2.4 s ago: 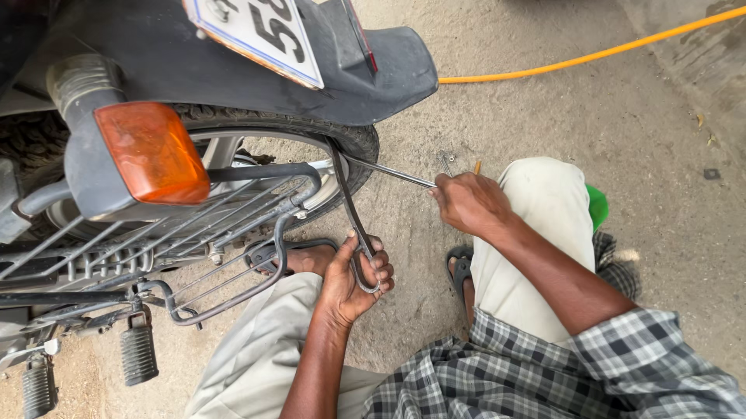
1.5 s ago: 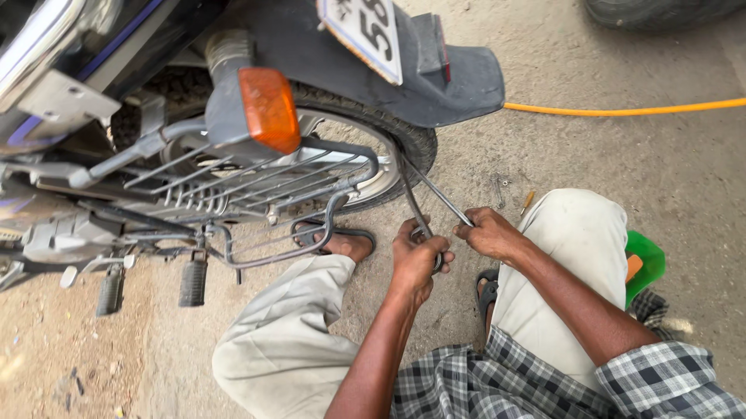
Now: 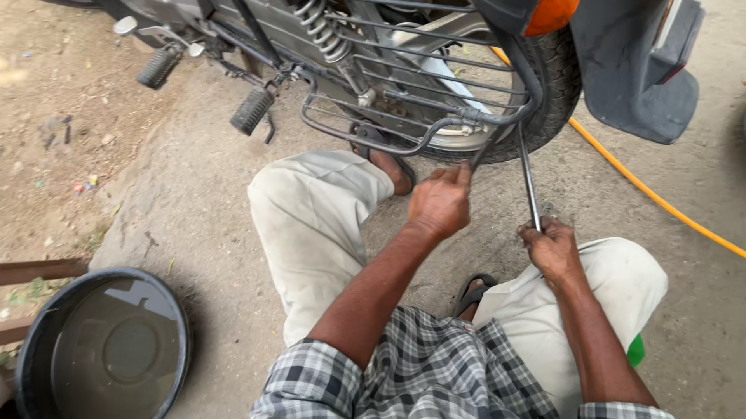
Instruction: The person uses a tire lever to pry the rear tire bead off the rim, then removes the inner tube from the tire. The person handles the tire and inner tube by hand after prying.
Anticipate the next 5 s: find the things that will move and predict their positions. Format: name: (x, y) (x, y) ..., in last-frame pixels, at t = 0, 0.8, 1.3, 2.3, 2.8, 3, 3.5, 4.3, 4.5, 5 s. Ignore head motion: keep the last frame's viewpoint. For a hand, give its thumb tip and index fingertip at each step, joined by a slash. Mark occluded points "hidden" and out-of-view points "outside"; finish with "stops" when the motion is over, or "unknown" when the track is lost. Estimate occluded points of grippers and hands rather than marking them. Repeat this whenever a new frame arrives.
shiny steel tire lever: (530, 192) (531, 182) (530, 181) (488, 186) (477, 182) (469, 175) (445, 177) (521, 193) (520, 193) (496, 197)
dark iron tire lever: (478, 157) (468, 149) (462, 152) (445, 145) (439, 139) (437, 137) (431, 135) (422, 132) (413, 139) (413, 135)
left hand: (456, 194)/(462, 161) (446, 183)/(452, 153) (447, 180)/(452, 152) (426, 180)/(435, 154) (419, 171)/(431, 143) (418, 169)/(429, 140) (423, 161)/(446, 139) (401, 153)/(416, 129) (404, 155)/(412, 135) (408, 148)/(415, 131)
right hand: (522, 229)/(524, 234) (523, 225)/(525, 227) (519, 213)/(522, 214) (467, 215)/(471, 211) (455, 208)/(458, 205) (450, 203)/(454, 202) (411, 174)/(417, 180) (514, 226)/(522, 223) (526, 225)/(538, 227) (499, 233)/(500, 242)

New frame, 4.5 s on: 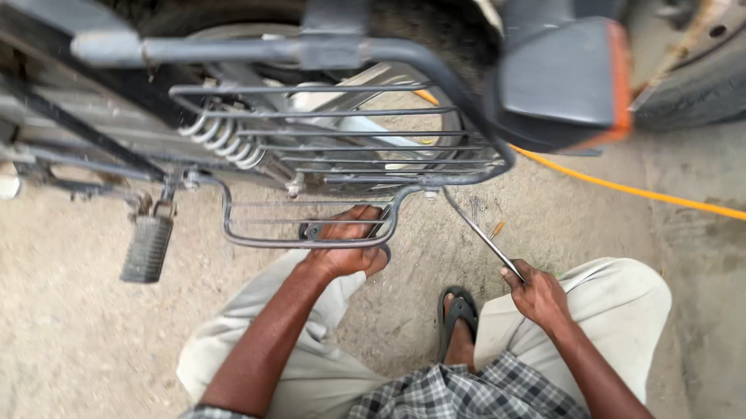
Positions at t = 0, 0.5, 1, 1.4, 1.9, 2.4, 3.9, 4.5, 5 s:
shiny steel tire lever: (486, 240) (463, 248) (430, 273) (335, 238) (314, 252) (294, 234) (554, 215) (567, 180) (547, 188)
dark iron tire lever: (379, 221) (381, 220) hidden hidden hidden hidden (419, 232) (428, 221) (448, 223)
left hand: (374, 242)/(376, 217) (379, 236)/(382, 215) (404, 238)/(405, 206) (400, 243)/(400, 204) (403, 234)/(397, 194) (407, 243)/(404, 203) (421, 258)/(413, 246) (427, 250)/(421, 229) (448, 257)/(442, 225)
right hand: (504, 274)/(512, 271) (480, 287)/(480, 293) (440, 294)/(436, 289) (356, 262)/(356, 257) (337, 283)/(337, 271) (317, 261)/(320, 237) (584, 239)/(596, 251) (588, 192)/(600, 198) (561, 202)/(573, 210)

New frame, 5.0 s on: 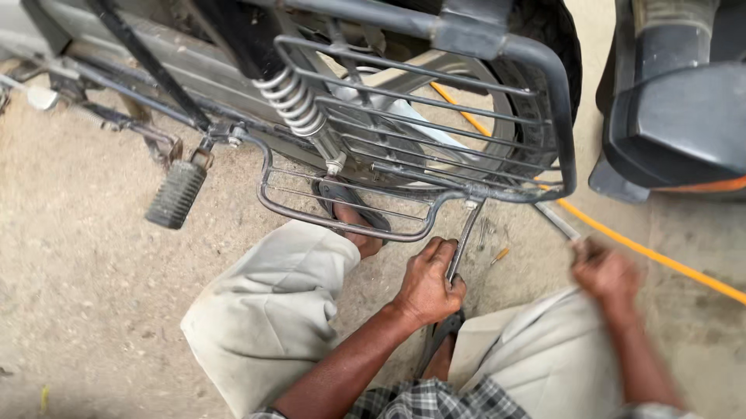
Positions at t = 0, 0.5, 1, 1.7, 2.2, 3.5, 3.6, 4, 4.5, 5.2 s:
shiny steel tire lever: (559, 225) (515, 226) (505, 258) (508, 266) (457, 254) (523, 253) (542, 242) (539, 233) (589, 247) (582, 243)
dark iron tire lever: (462, 244) (442, 248) (400, 219) (397, 225) (395, 214) (410, 223) (415, 224) (431, 222) (479, 185) (472, 161)
left hand: (456, 279)/(456, 245) (446, 272)/(442, 241) (402, 244)/(412, 211) (403, 242)/(412, 214) (402, 243)/(416, 213) (396, 239)/(405, 207) (405, 239)/(402, 202) (399, 237)/(385, 206) (425, 217)/(426, 205) (435, 190)/(425, 181)
right hand: (572, 242)/(581, 251) (523, 261)/(521, 279) (499, 299)/(509, 306) (493, 290)/(506, 308) (448, 262)/(441, 287) (502, 258)/(495, 259) (528, 231)/(531, 230) (515, 206)/(514, 195) (581, 185)/(592, 163) (571, 180)/(594, 151)

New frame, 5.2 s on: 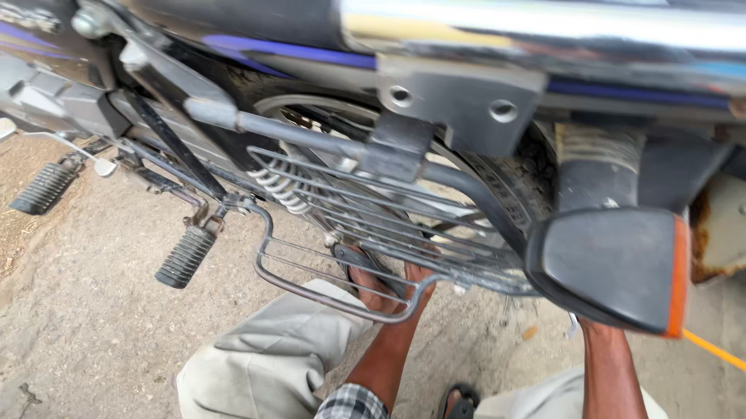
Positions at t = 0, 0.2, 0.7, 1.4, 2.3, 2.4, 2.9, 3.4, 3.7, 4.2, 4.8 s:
shiny steel tire lever: (574, 321) (574, 327) (564, 309) (516, 380) (441, 372) (430, 381) (353, 351) (306, 307) (324, 314) (295, 306) (297, 277)
dark iron tire lever: (460, 221) (478, 228) (460, 212) (454, 206) stops
left hand: (433, 244)/(425, 233) (439, 241)/(431, 230) (447, 241)/(440, 230) (406, 324)/(399, 316) (396, 318)/(393, 317) (388, 318)/(386, 317) (156, 301)/(150, 296) (151, 255)/(148, 252) (156, 254)/(147, 246) (160, 253)/(155, 242) (157, 254)/(155, 246)
right hand: (563, 251)/(591, 224) (547, 265)/(576, 232) (548, 255)/(571, 227) (533, 340)/(535, 340) outside/(443, 411) outside/(434, 412) (368, 394)/(375, 369) (320, 347)/(331, 328) (334, 353)/(346, 337) (304, 339)/(316, 323) (303, 300)/(310, 289)

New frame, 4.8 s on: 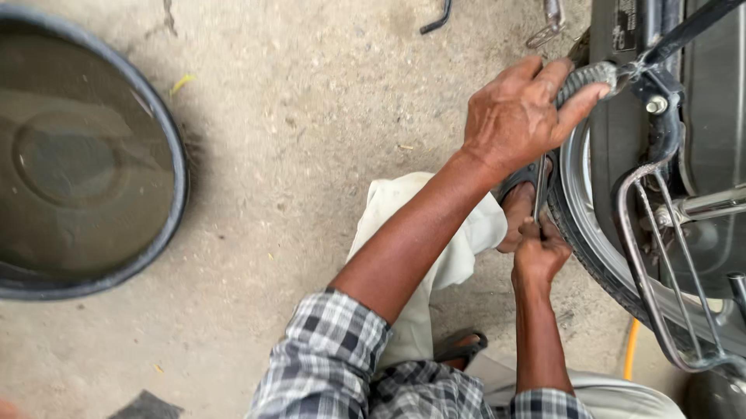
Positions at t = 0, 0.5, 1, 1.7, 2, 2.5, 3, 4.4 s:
shiny steel tire lever: (539, 196) (547, 163) (550, 175) (648, 400) outside outside outside (647, 382)
left hand: (597, 96)/(564, 64) (599, 84)/(560, 63) (614, 83)/(576, 67) (638, 88)/(602, 72) (607, 122)/(581, 96) (622, 359)/(624, 297) (639, 320)/(649, 301) (679, 347)/(687, 337)
right hand: (529, 224)/(538, 218) (533, 188)/(526, 190) (538, 200)/(527, 206) outside outside outside outside (654, 393)/(609, 392)

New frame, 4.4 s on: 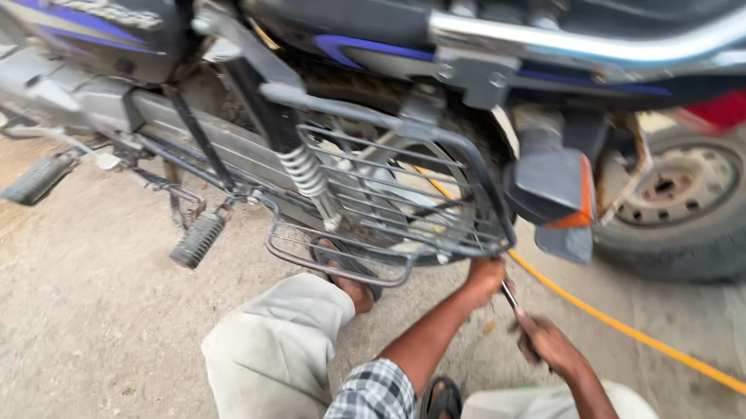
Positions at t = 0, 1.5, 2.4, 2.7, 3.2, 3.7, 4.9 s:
shiny steel tire lever: (513, 305) hidden (505, 308) (517, 295) (522, 299) (528, 302) (462, 311)
left hand: (504, 262)/(503, 251) (467, 257)/(462, 257) (438, 238)/(439, 236) (439, 240)/(439, 236) (456, 245)/(455, 238) (466, 244)/(464, 233) (496, 266)/(492, 271)
right hand: (518, 309)/(512, 338) (415, 300)/(403, 300) (534, 339)/(534, 347) (553, 325)/(555, 331) (568, 278)/(590, 293) (531, 309)/(538, 333) (466, 317)/(447, 332)

